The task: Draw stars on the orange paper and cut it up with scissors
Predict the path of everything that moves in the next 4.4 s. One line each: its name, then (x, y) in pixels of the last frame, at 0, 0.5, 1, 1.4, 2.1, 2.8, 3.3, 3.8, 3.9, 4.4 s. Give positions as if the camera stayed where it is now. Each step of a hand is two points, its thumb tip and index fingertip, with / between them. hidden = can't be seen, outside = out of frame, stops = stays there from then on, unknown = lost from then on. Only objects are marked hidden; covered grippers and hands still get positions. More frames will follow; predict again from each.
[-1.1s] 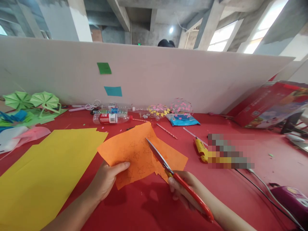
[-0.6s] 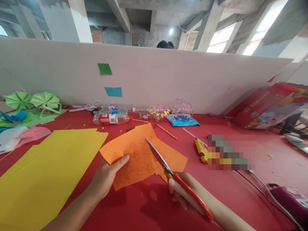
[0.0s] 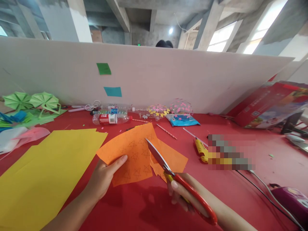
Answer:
orange paper with drawn stars: (130, 155) (130, 155) (131, 157) (131, 158) (133, 159) (133, 159) (134, 161) (136, 164) stops
left hand: (127, 154)/(127, 147) (127, 155)/(127, 149) (128, 155)/(128, 148) (130, 155)/(128, 151) (131, 158)/(130, 155) (133, 159)/(132, 156) (134, 160)/(133, 156) (134, 162)/(133, 159) stops
right hand: (168, 181)/(174, 195) (164, 181)/(175, 193) (164, 179)/(171, 195) (166, 179)/(172, 195) (165, 180)/(172, 195) (164, 178)/(171, 195) (162, 178)/(172, 194) (167, 179)/(173, 195) (166, 179)/(172, 194) (164, 177)/(172, 194)

